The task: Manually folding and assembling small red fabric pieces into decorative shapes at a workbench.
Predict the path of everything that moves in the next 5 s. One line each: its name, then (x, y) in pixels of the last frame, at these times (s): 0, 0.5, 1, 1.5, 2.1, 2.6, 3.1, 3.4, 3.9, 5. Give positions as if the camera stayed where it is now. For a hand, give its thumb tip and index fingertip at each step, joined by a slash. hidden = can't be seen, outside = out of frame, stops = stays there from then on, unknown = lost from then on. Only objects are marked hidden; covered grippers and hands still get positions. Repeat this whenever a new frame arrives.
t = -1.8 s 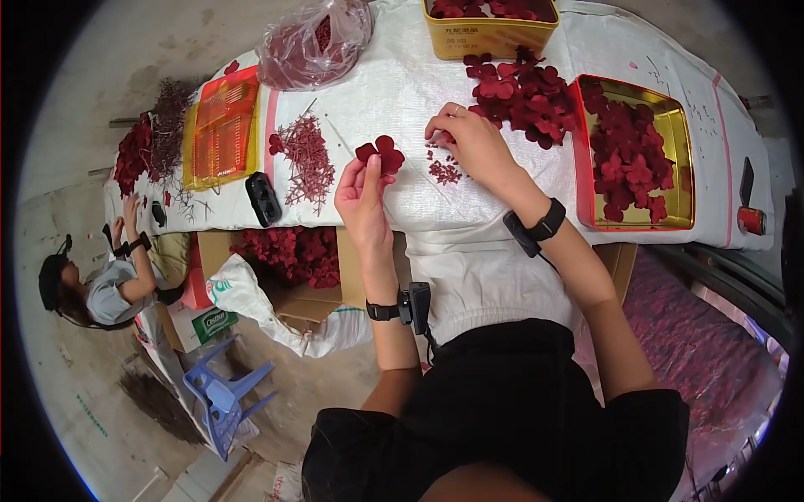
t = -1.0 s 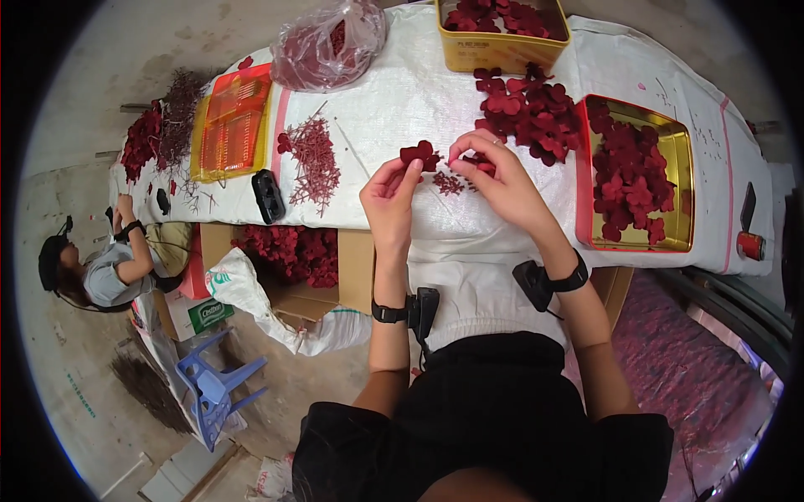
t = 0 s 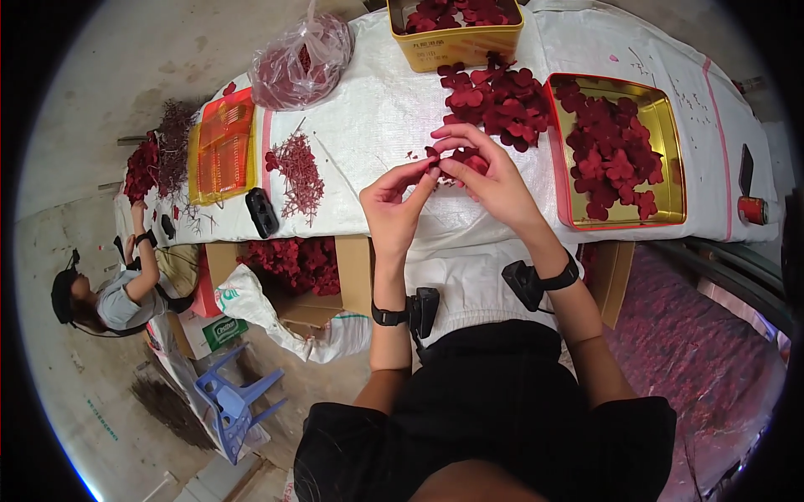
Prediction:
red fabric flower piece: (433, 161) (444, 167) (459, 206) (547, 171) hidden hidden hidden hidden hidden hidden
red fabric flower piece: (457, 118) (457, 118) (457, 118) (457, 118) (442, 134) (428, 174) (432, 168) (456, 170) (473, 176) (479, 205)
bunch of red fabric flowers: (470, 162) (492, 160) (526, 203) (544, 185) (507, 174) (467, 174) (500, 170) (507, 177) (514, 182) (540, 201)
left hand: (432, 173)/(428, 156) (440, 178)/(435, 161) (457, 210)/(444, 195) (462, 158)/(455, 131) (437, 144)/(431, 135) (417, 187)/(413, 184) (424, 174)/(408, 155) (453, 180)/(433, 158) (470, 188)/(450, 161) (486, 215)/(456, 190)
right hand: (444, 164)/(439, 140) (453, 169)/(456, 137) (479, 189)/(493, 181) (531, 171)/(537, 165) (484, 173)/(498, 184) (462, 176)/(463, 169) (468, 172)/(467, 166) (477, 171)/(474, 167) (484, 176)/(484, 168) (500, 197)/(531, 174)

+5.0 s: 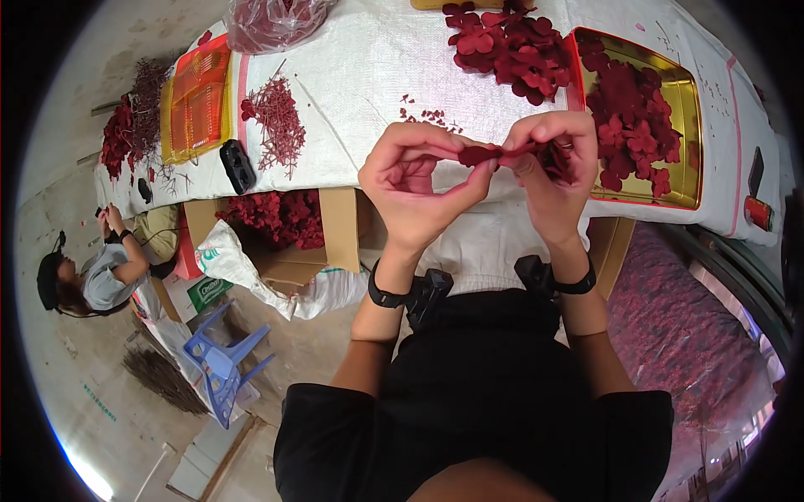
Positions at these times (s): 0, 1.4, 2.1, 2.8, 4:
red fabric flower piece: (485, 156) (518, 206) (523, 196) hidden hidden
red fabric flower piece: hidden hidden (476, 58) (458, 56) (449, 90)
bunch of red fabric flowers: (549, 157) (585, 234) (595, 224) (525, 155) (465, 125)
left hand: (484, 167)/(452, 137) (511, 213)/(430, 213) (516, 194)/(448, 183) (470, 55)/(459, 39) (436, 101)/(427, 80)
right hand: (503, 149)/(540, 126) (548, 198)/(581, 222) (548, 187)/(559, 196) (497, 136)/(506, 145) (460, 125)/(456, 113)

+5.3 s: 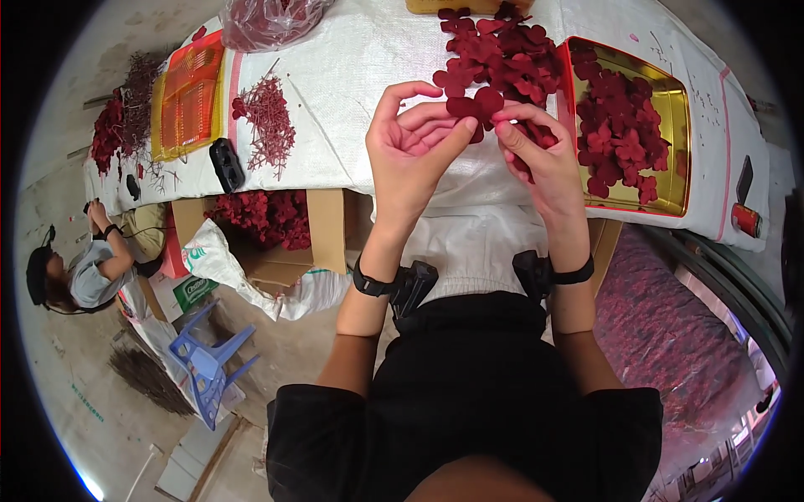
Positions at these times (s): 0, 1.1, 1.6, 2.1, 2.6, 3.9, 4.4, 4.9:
red fabric flower piece: (476, 109) (485, 131) (493, 134) (484, 137) (502, 171) hidden hidden hidden
red fabric flower piece: hidden hidden hidden hidden (490, 95) (474, 94) (450, 99) (452, 107)
bunch of red fabric flowers: (535, 142) (536, 144) (550, 152) (552, 158) (558, 198) (540, 163) (473, 136) (520, 133)
left hand: (471, 127)/(439, 88) (481, 141)/(444, 101) (492, 150)/(453, 97) (485, 153)/(433, 111) (494, 179)/(429, 165) (483, 94)/(471, 87) (459, 97)/(450, 93) (444, 103)/(433, 92)
right hand: (496, 126)/(492, 117) (493, 132)/(502, 121) (504, 146)/(514, 136) (502, 149)/(505, 122) (509, 175)/(524, 161) (515, 150)/(519, 149) (461, 135)/(463, 126) (487, 130)/(492, 121)

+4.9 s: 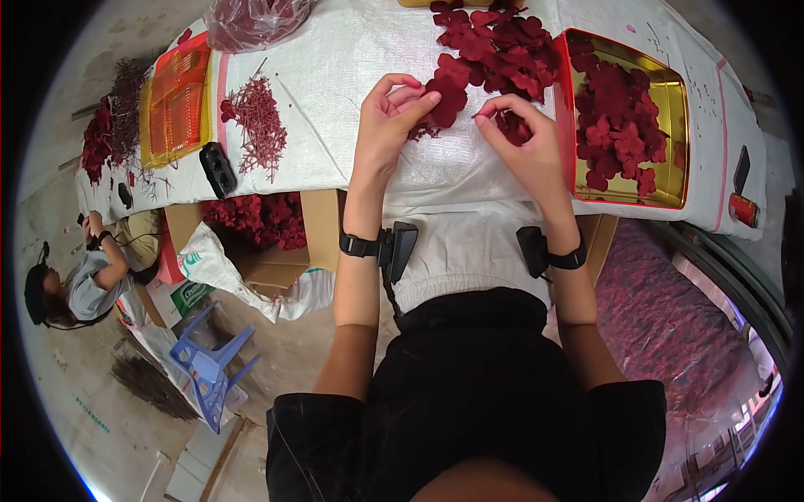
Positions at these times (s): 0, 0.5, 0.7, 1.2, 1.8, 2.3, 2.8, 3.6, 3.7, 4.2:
red fabric flower piece: (443, 102) (479, 118) (472, 118) (479, 125) (482, 125) (473, 146) (473, 179) (519, 275) (513, 270) (506, 205)
bunch of red fabric flowers: (514, 127) (528, 144) (525, 148) (523, 163) (534, 146) (537, 160) (557, 198) (569, 290) (565, 289) (563, 240)
left hand: (435, 99)/(423, 87) (468, 115)/(442, 84) (465, 119)/(436, 90) (475, 128)/(443, 95) (467, 144)/(423, 103) (466, 157)/(420, 112) (460, 182)/(411, 154) (485, 270)/(430, 267) (494, 261)/(423, 252) (466, 210)/(424, 194)
right hand: (480, 125)/(485, 116) (496, 124)/(507, 113) (496, 123)/(509, 113) (500, 135)/(507, 125) (487, 143)/(489, 121) (496, 148)/(502, 131) (502, 190)/(508, 172) (513, 262)/(533, 252) (507, 257)/(529, 251) (515, 201)/(536, 197)

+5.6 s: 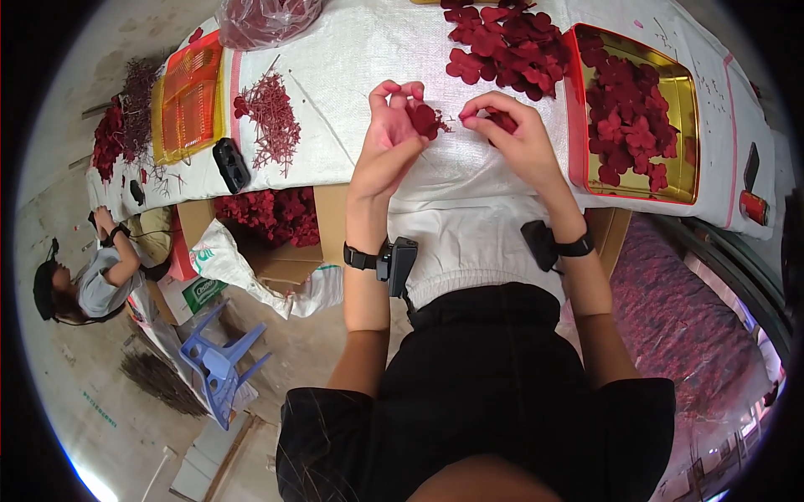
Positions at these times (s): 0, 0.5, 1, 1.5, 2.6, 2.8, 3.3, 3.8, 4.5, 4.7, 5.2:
red fabric flower piece: (423, 120) (454, 118) (476, 105) (493, 106) (504, 136) (508, 135) (502, 135) (531, 206) (541, 244) (545, 250) (558, 268)
bunch of red fabric flowers: (501, 123) (508, 135) (543, 128) (554, 137) (553, 146) (556, 148) (556, 154) (583, 219) (577, 277) (581, 284) (587, 301)
left hand: (421, 126)/(402, 85) (469, 130)/(437, 76) (469, 122)/(451, 83) (481, 116)/(475, 96) (492, 143)/(489, 121) (495, 145)/(495, 124) (489, 150)/(487, 126) (508, 208)/(514, 182) (518, 248)/(528, 215) (523, 267)/(520, 222) (522, 276)/(545, 242)
right hand: (468, 122)/(465, 117) (477, 123)/(469, 118) (504, 115)/(502, 108) (517, 121)/(523, 110) (515, 137)/(521, 128) (516, 136)/(523, 130) (516, 145)/(519, 132) (531, 203)/(551, 191) (523, 250)/(549, 225) (528, 250)/(549, 229) (531, 252)/(550, 243)

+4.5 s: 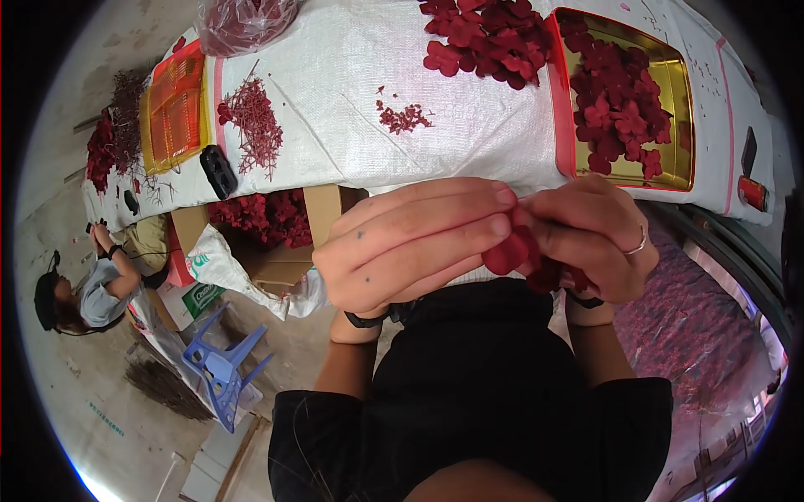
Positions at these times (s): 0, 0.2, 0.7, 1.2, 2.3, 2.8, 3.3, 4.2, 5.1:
red fabric flower piece: (513, 246) (514, 255) (527, 274) (526, 280) (529, 288) (551, 278) (554, 283) (554, 277) (516, 178)
bunch of red fabric flowers: (562, 276) (565, 283) (571, 302) (577, 311) (582, 311) (586, 313) (582, 321) (596, 307) (581, 196)
left hand: (496, 247)/(503, 213) (499, 269)/(495, 221) (501, 277)/(521, 242) (505, 284)/(517, 247) (516, 284)/(501, 254) (520, 281)/(518, 250) (523, 283)/(532, 264) (528, 277)/(540, 252) (489, 179)/(492, 157)
right hand: (503, 248)/(529, 221) (509, 248)/(528, 226) (512, 250)/(528, 242) (525, 258)/(540, 258) (526, 265)/(546, 258) (525, 264)/(545, 257) (529, 282)/(543, 266) (528, 269)/(560, 255) (520, 188)/(543, 178)

